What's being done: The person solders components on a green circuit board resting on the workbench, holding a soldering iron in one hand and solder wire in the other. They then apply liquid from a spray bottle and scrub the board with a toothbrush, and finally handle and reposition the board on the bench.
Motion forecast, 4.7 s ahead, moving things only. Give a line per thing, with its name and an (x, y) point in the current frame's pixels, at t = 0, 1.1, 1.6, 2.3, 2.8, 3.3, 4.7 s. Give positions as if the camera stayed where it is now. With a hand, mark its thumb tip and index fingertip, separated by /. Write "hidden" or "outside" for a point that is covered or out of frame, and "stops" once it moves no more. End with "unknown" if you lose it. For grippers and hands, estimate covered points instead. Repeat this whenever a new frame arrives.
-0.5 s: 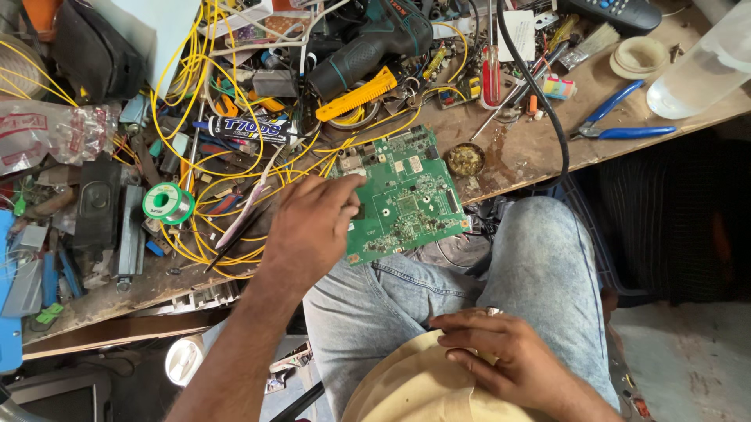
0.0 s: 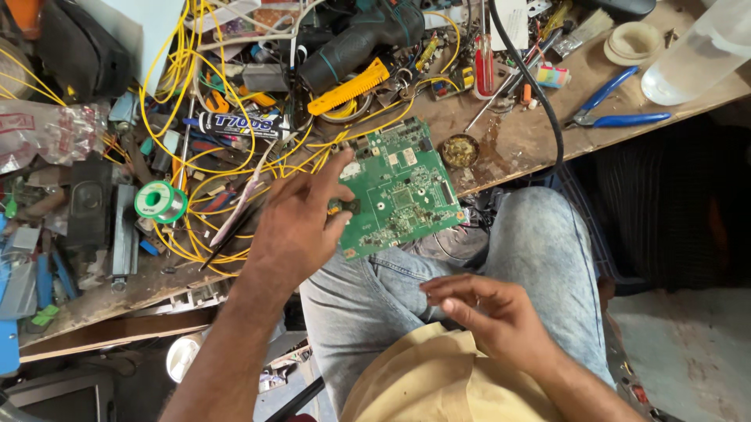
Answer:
left hand: (347, 218)/(344, 153) (307, 239)/(289, 179) (311, 232)/(290, 163) (303, 230)/(266, 166) (310, 224)/(257, 156) (312, 223)/(262, 158) (327, 335)/(306, 281)
right hand: (447, 306)/(433, 299) (430, 226)/(406, 237) (414, 234)/(394, 223) (371, 220)/(371, 209) (321, 214)/(309, 209) (338, 200)/(321, 193) (554, 310)/(555, 281)

